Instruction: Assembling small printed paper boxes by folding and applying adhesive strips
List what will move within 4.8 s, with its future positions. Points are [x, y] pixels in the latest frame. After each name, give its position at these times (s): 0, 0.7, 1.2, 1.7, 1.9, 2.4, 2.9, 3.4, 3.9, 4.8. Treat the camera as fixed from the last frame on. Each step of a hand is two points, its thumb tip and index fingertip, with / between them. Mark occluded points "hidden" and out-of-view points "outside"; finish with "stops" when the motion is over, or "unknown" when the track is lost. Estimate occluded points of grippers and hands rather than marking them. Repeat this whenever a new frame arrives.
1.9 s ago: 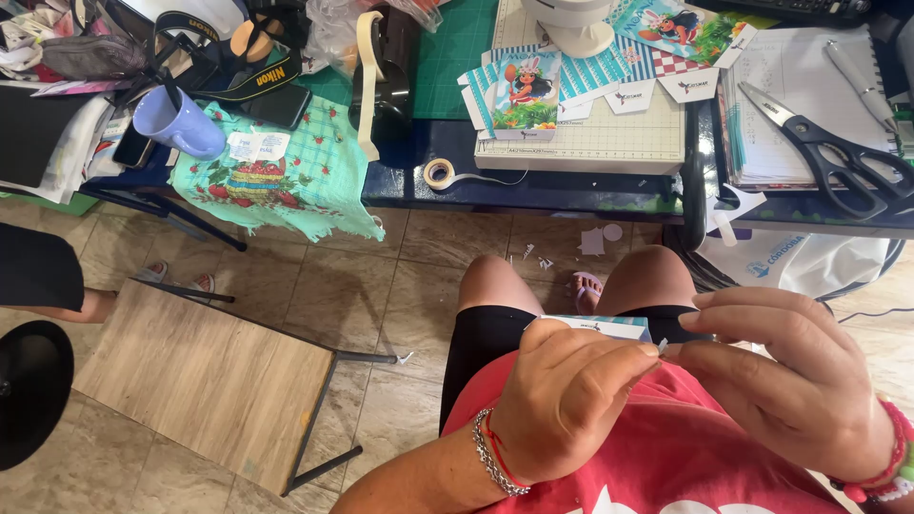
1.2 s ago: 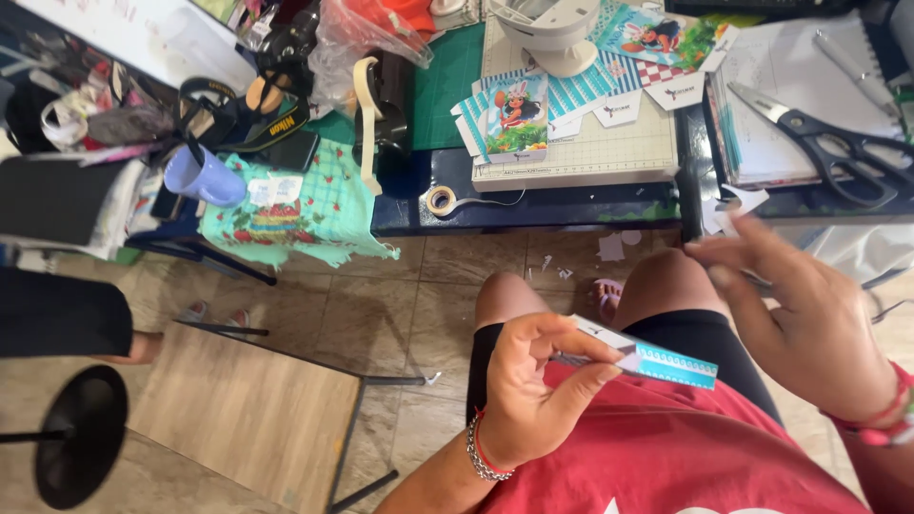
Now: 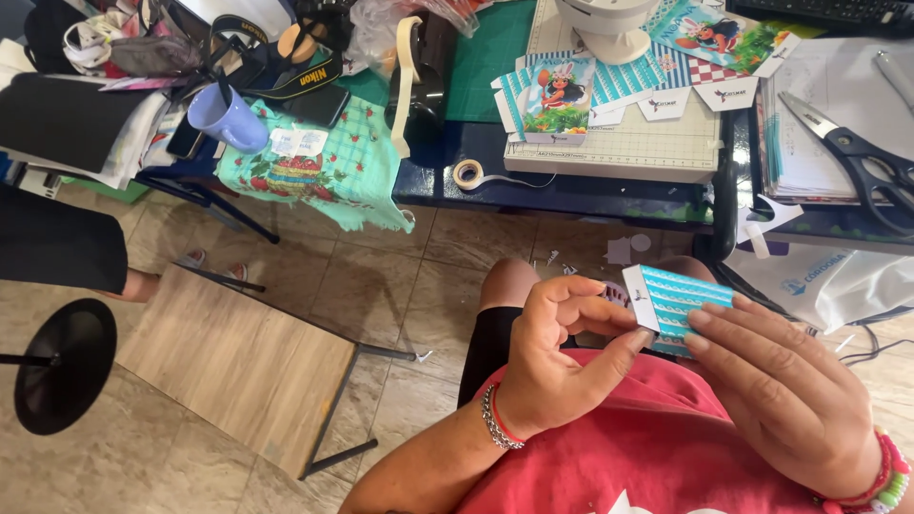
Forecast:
teal wave-patterned paper box: [678, 307] [652, 342] [653, 345] [650, 339] [648, 343] [643, 347] [634, 350] [635, 328] [635, 323] [662, 299]
left hand: [643, 343]/[599, 291] [652, 380]/[622, 343] [639, 351]/[607, 328] [653, 362]/[613, 348] [653, 370]/[620, 355] [649, 381]/[614, 367] [650, 389]/[609, 381] [626, 408]/[629, 414] [616, 407]/[620, 410] [605, 324]/[595, 313]
right hand: [700, 367]/[692, 343] [705, 382]/[690, 348] [698, 364]/[678, 338] [690, 371]/[678, 340] [689, 374]/[674, 344] [687, 384]/[668, 351] [685, 386]/[670, 357] [680, 384]/[675, 357] [692, 365]/[686, 344] [722, 328]/[784, 280]

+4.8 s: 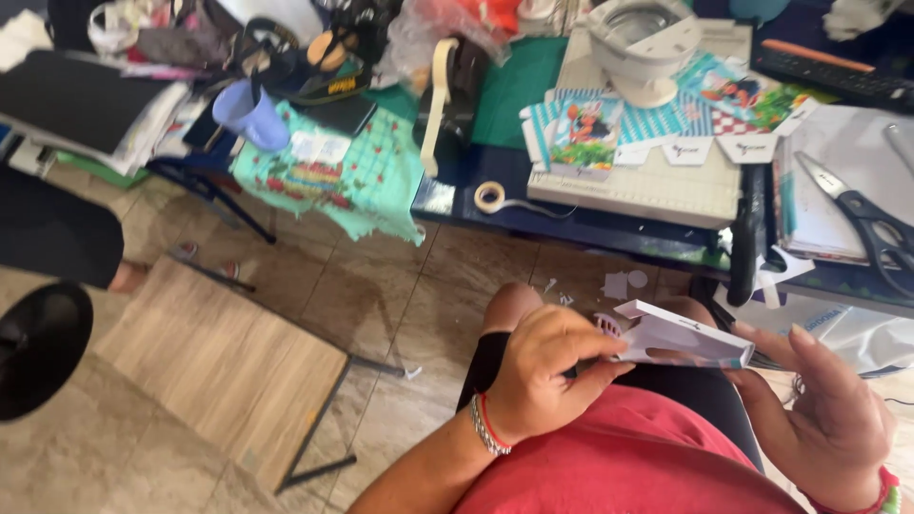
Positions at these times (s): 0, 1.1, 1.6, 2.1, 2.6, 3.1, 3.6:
teal wave-patterned paper box: [683, 338] [721, 161] [721, 161] [721, 161] [717, 170] [743, 207] [730, 209]
short white adhesive tape strip: [540, 210] hidden [533, 190] [535, 182] [532, 186] stops
left hand: [629, 359]/[621, 347] [563, 202]/[563, 200] [538, 205]/[536, 201] [530, 209]/[538, 186] [533, 219]/[541, 194] stops

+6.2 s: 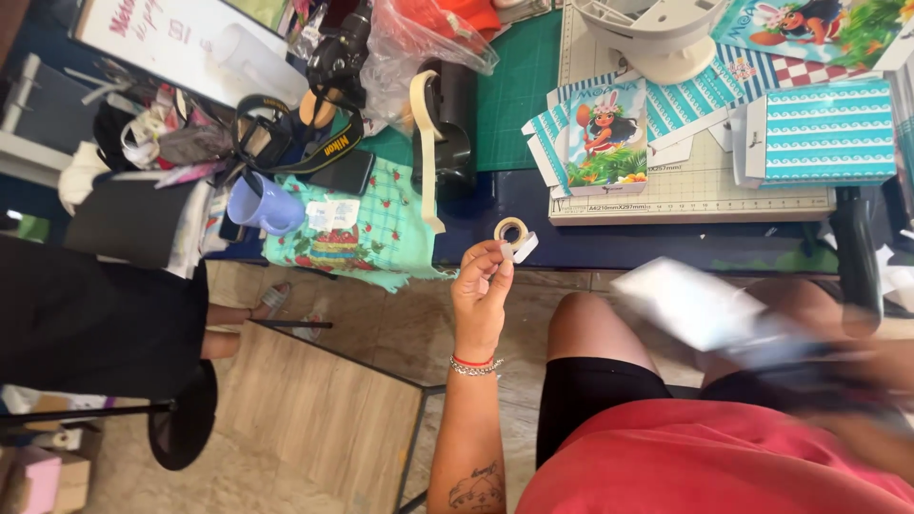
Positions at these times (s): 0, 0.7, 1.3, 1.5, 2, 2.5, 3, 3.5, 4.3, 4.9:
teal wave-patterned paper box: [821, 134] [821, 134] [821, 134] [821, 134] [821, 134] [821, 134] [826, 180] [772, 219] [800, 223] [799, 231]
black-handled scissors: [771, 347] [605, 282] [604, 283] [606, 290] [822, 299] outside outside stops
short white adhesive tape strip: [521, 248] [530, 244] [536, 242] [530, 240] [534, 234] [611, 198] [738, 138] [711, 186] hidden hidden
left hand: [510, 264]/[509, 258] [523, 258]/[522, 252] [532, 257]/[532, 251] [521, 250]/[522, 245] [532, 246]/[531, 237] [735, 202]/[708, 146] [772, 194]/[741, 136] [731, 236]/[714, 193] [767, 254]/[799, 255] [769, 252]/[762, 260]
right hand: [772, 410]/[766, 319] [643, 332]/[650, 262] [648, 316]/[650, 263] [669, 320]/[652, 277] [885, 382]/[881, 326] outside [905, 216]/outside [854, 223]/[845, 194] [845, 248]/[872, 231] [832, 258]/[861, 244]

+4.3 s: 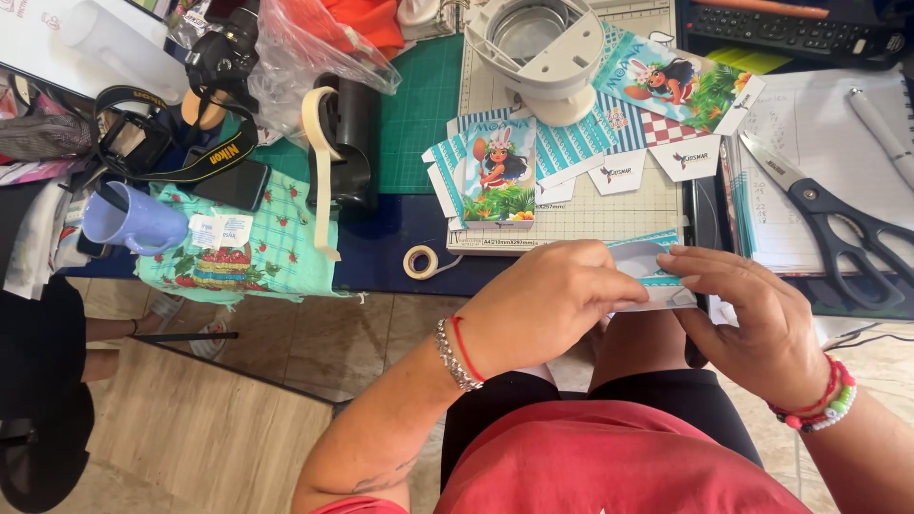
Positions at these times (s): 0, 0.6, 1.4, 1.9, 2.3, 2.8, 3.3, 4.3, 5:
teal wave-patterned paper box: [646, 271] [646, 278] [646, 279] [646, 286] [655, 280] [660, 281] [690, 331] outside outside
left hand: [618, 302]/[642, 303] [621, 298]/[615, 305] [631, 295]/[609, 300] [621, 275]/[626, 279] [613, 287]/[630, 265] [615, 266]/[631, 266] [624, 339]/[654, 332] [641, 496]/[663, 439] outside
right hand: [680, 293]/[695, 284] [670, 302]/[687, 295] [666, 309]/[657, 304] [659, 317]/[655, 293] [669, 308]/[665, 286] [682, 308]/[682, 293] [714, 368]/[711, 367] outside outside

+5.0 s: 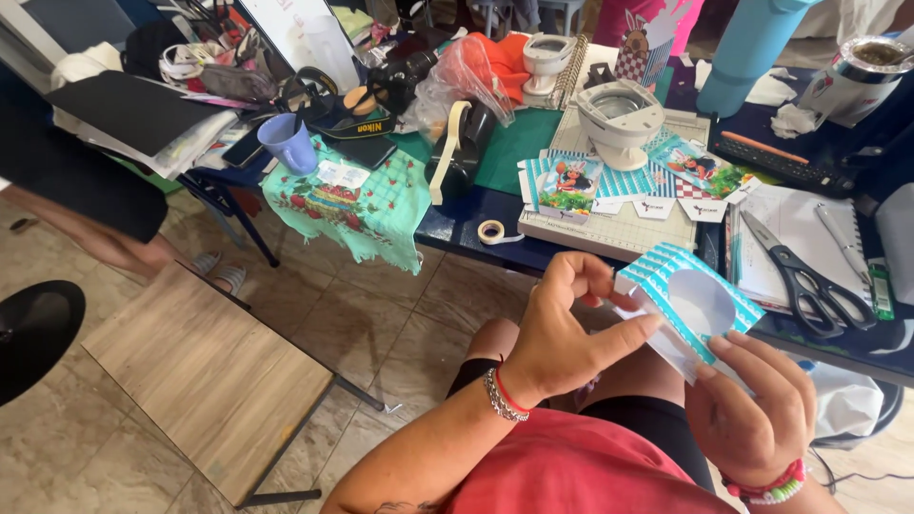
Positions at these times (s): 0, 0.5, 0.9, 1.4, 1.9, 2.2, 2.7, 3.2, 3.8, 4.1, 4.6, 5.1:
teal wave-patterned paper box: [688, 304] [653, 321] [648, 329] [660, 327] [655, 343] [650, 375] [642, 365] [650, 358] [635, 393] [638, 393] [637, 393] [646, 422]
left hand: [656, 325]/[609, 284] [643, 350]/[600, 280] [610, 339]/[598, 292] [644, 361]/[634, 310] [647, 360]/[642, 308] [645, 362]/[641, 314] [634, 349]/[630, 305] [644, 371]/[642, 313] [637, 371]/[632, 315] [635, 369]/[631, 317] [637, 370]/[631, 322] [644, 393]/[658, 348]
right hand: [699, 360]/[706, 374] [673, 380]/[691, 394] [672, 394]/[699, 384] [660, 364]/[672, 362] [675, 362]/[681, 370] [673, 380]/[675, 384] [679, 395]/[684, 402] [666, 378]/[666, 384] [658, 412]/[662, 421] [662, 419]/[664, 424] [665, 427]/[666, 435] [664, 420]/[662, 419]

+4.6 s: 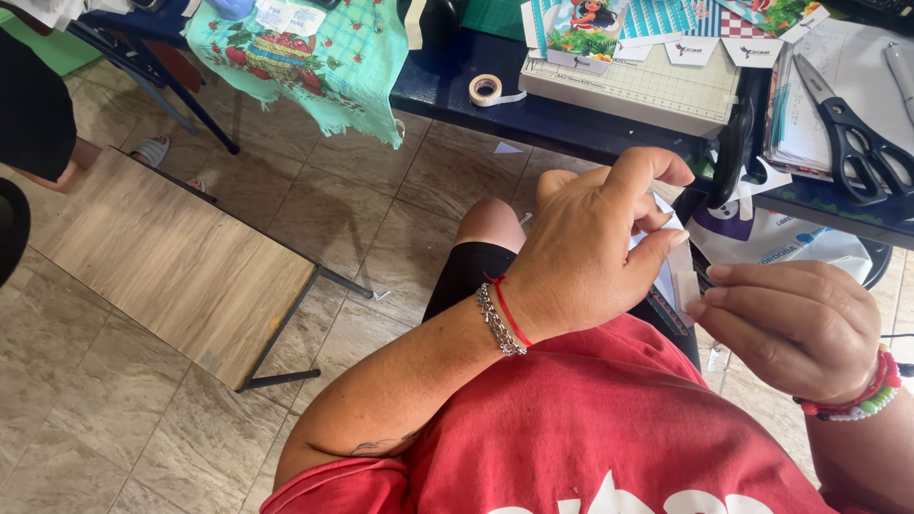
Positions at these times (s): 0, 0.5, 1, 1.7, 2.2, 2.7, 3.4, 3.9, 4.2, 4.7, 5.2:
teal wave-patterned paper box: [673, 268] [681, 300] [683, 290] [689, 298] [670, 280] [684, 302] [681, 298] [673, 279] [666, 249] [674, 244] [663, 232]
left hand: [676, 241]/[682, 181] [681, 268]/[710, 213] [683, 270]/[703, 215] [674, 265]/[690, 204] [671, 269]/[693, 201] [669, 265]/[679, 197] [670, 266]/[681, 201] [681, 284]/[686, 210] [683, 303]/[671, 197] [682, 279]/[654, 182] [667, 262]/[619, 161]
right hand: [697, 304]/[699, 312] [702, 296]/[702, 295] [695, 285]/[698, 284] [693, 290]/[700, 276] [689, 294]/[691, 285] [712, 282]/[706, 284] [704, 279]/[713, 280] [683, 284]/[705, 278] [670, 287]/[691, 267] [679, 284]/[700, 240] [760, 286]/[782, 263]

